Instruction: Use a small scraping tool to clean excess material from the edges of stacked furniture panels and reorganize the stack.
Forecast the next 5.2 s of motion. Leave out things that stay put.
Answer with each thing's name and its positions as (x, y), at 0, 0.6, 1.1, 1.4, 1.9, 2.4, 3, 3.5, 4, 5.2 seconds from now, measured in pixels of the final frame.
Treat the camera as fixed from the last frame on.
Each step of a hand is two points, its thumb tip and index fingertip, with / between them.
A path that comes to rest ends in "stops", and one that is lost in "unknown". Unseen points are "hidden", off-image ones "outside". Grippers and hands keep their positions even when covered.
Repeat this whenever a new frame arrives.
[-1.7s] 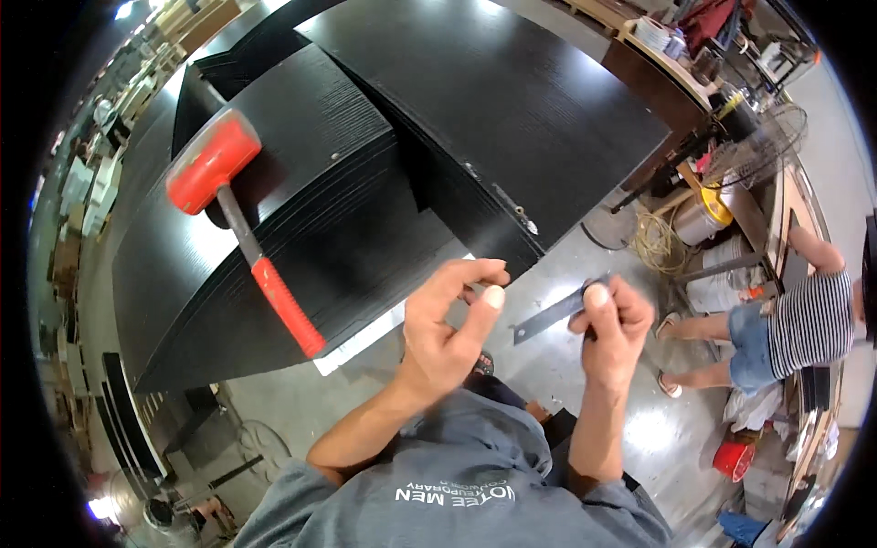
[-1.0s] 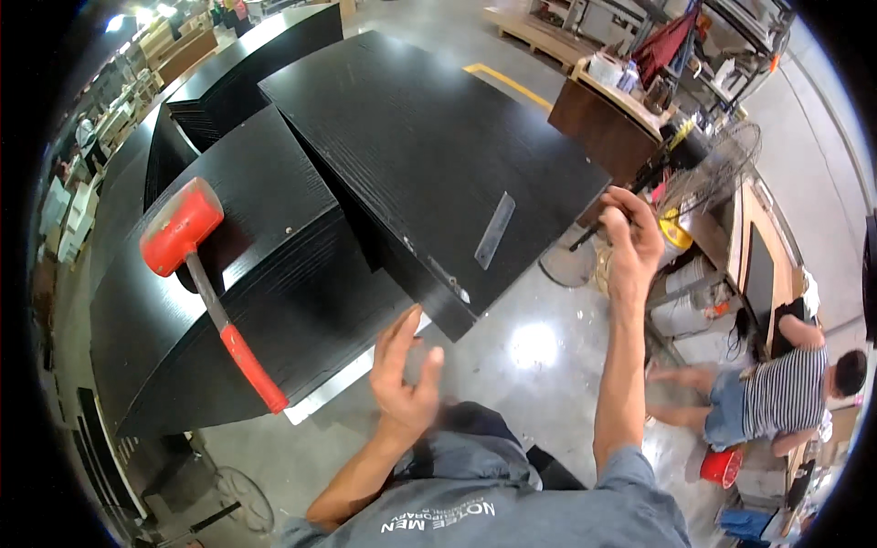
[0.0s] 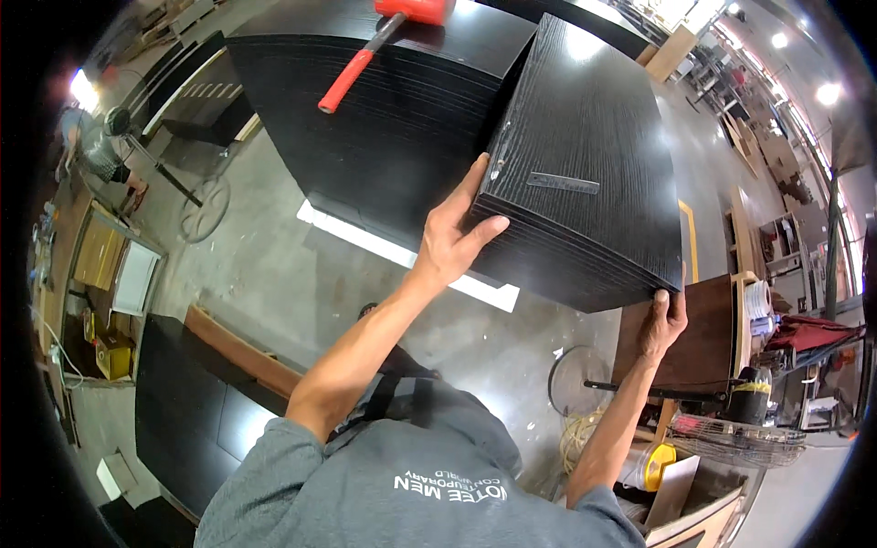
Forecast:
small flat metal scraper blade: (563, 184) (563, 184) (563, 184) (563, 184) (563, 184) (563, 184) (563, 184) (553, 213) (428, 253) (466, 212)
left hand: (506, 220)/(481, 160) (503, 216)/(479, 161) (502, 212)/(482, 166) (505, 218)/(483, 166) (487, 201)/(469, 164) (484, 194)/(475, 165) (454, 249)/(453, 226) (395, 235)/(405, 234) (412, 235)/(417, 257) (454, 186)/(433, 202)
right hand: (663, 286)/(680, 261) (659, 287)/(672, 265) (661, 284)/(671, 264) (660, 289)/(654, 287) (662, 290)/(661, 273) (677, 292)/(670, 269) (657, 305)/(669, 289) (515, 233)/(530, 188) (395, 281)/(396, 248) (502, 214)/(462, 226)

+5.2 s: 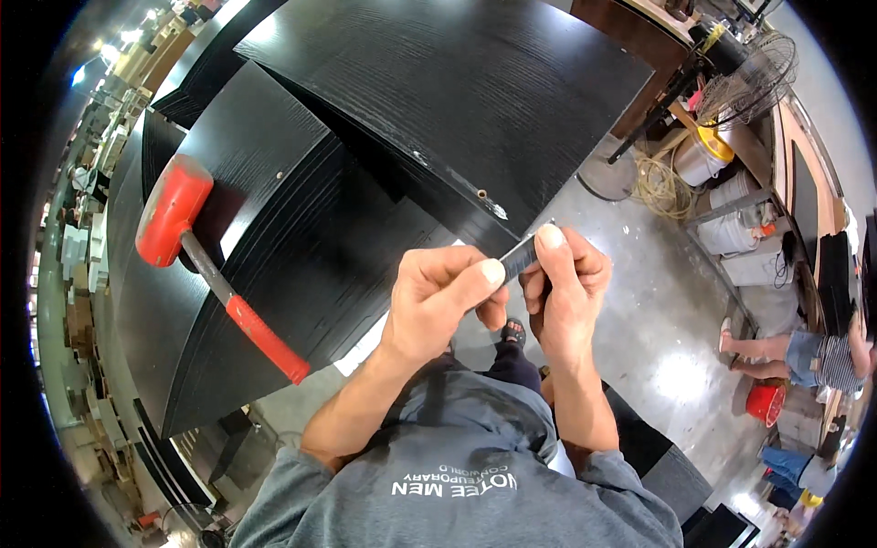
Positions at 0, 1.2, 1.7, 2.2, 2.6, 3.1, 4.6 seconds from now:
left hand: (493, 267)/(498, 297) (494, 271)/(496, 300) (491, 269)/(495, 297) (489, 252)/(492, 282) (490, 261)/(495, 293) (486, 263)/(488, 294) (484, 256)/(480, 290)

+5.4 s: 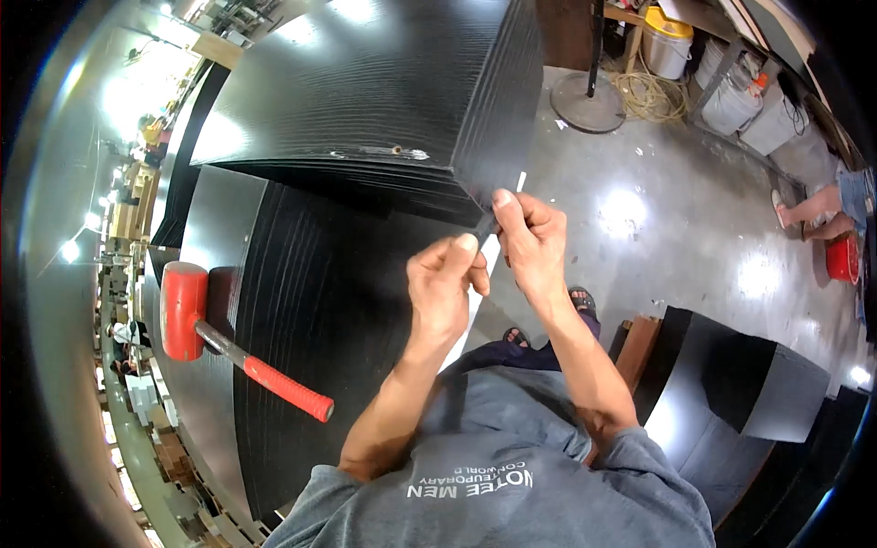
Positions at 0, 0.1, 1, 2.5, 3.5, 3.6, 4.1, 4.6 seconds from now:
small flat metal scraper blade: (485, 225) (474, 219) (494, 244) (499, 249) (465, 219) (492, 241) (472, 214) (461, 300)
left hand: (469, 240)/(479, 260) (456, 238)/(469, 263) (482, 253)/(489, 271) (489, 258)/(493, 276) (440, 231)/(456, 256) (477, 253)/(485, 270) (455, 228)/(466, 253) (452, 306)/(459, 325)
right hand: (501, 194)/(499, 233) (492, 185)/(497, 228) (507, 220)/(506, 248) (512, 227)/(509, 253) (481, 191)/(493, 224) (507, 222)/(508, 251) (491, 191)/(499, 221) (487, 254)/(516, 210)

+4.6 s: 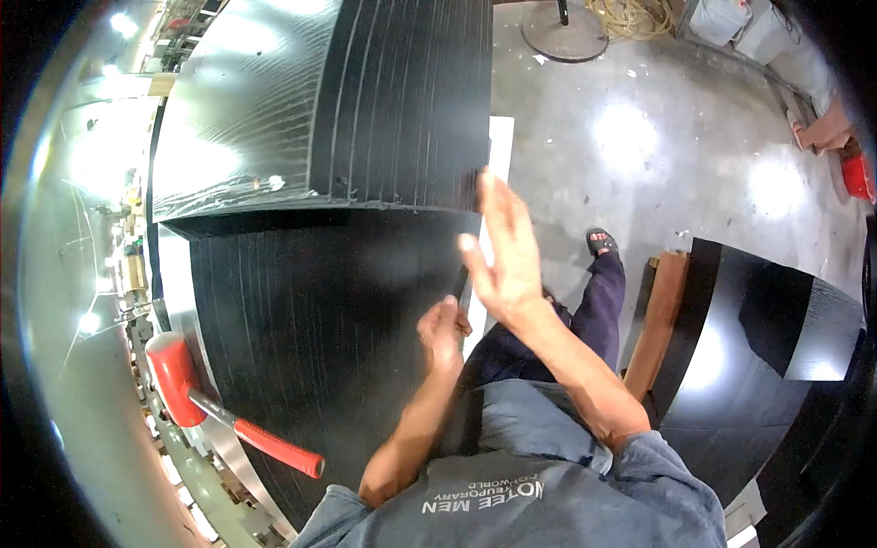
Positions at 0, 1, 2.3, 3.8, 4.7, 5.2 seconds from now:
small flat metal scraper blade: (460, 285) (456, 301) (393, 320) (303, 278) (298, 256) (289, 249)
left hand: (451, 295)/(463, 313) (448, 309)/(460, 323) (406, 338)/(436, 327) (353, 239)/(359, 230) (341, 235)/(359, 219) (341, 217)/(359, 204)
right hand: (469, 239)/(492, 177) (379, 238)/(442, 91) (422, 169)/(388, 76) outside outside outside

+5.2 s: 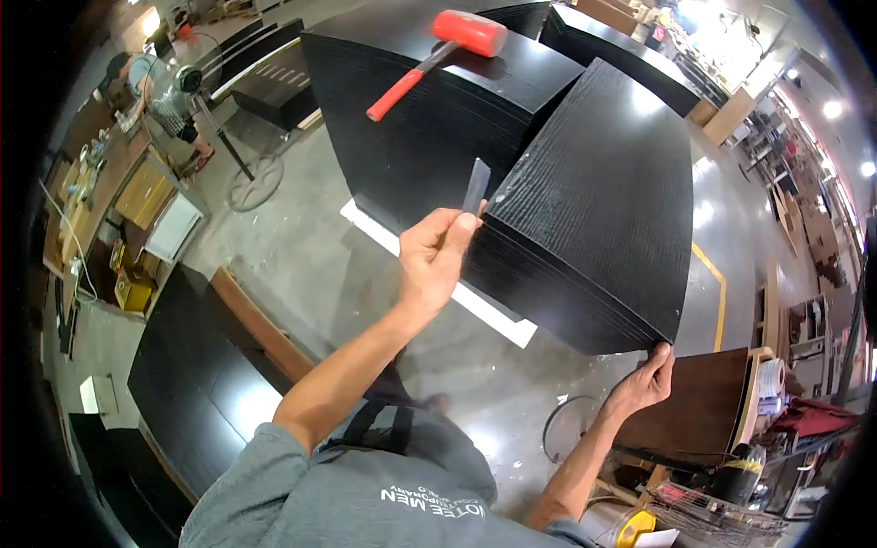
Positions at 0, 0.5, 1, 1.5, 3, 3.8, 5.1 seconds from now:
small flat metal scraper blade: (474, 193) (461, 278) (418, 310) (415, 268) (450, 222) (471, 207) (487, 210)
left hand: (471, 219)/(477, 223) (434, 282)/(444, 295) (392, 307)/(388, 319) (408, 278)/(421, 278) (459, 225)/(465, 215) (477, 207)/(477, 198) (477, 207)/(484, 200)
right hand: (668, 345)/(657, 342) (603, 356)/(592, 335) (436, 304)/(434, 310) (434, 292)/(427, 302) (676, 347)/(697, 339) (507, 187)/(504, 161) (521, 187)/(511, 175)

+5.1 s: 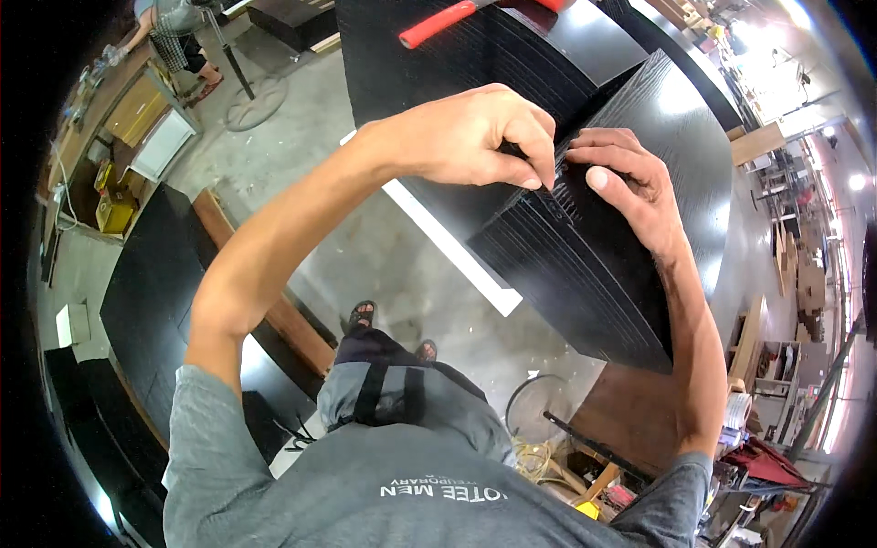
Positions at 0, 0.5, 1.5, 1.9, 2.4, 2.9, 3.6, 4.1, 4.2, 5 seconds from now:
left hand: (535, 189)/(544, 183) (537, 203)/(541, 191) (539, 193)/(554, 191) (536, 190)/(548, 188) (521, 194)/(536, 191) (520, 180)/(533, 170) (520, 182)/(534, 174) (518, 190)/(532, 182) stops

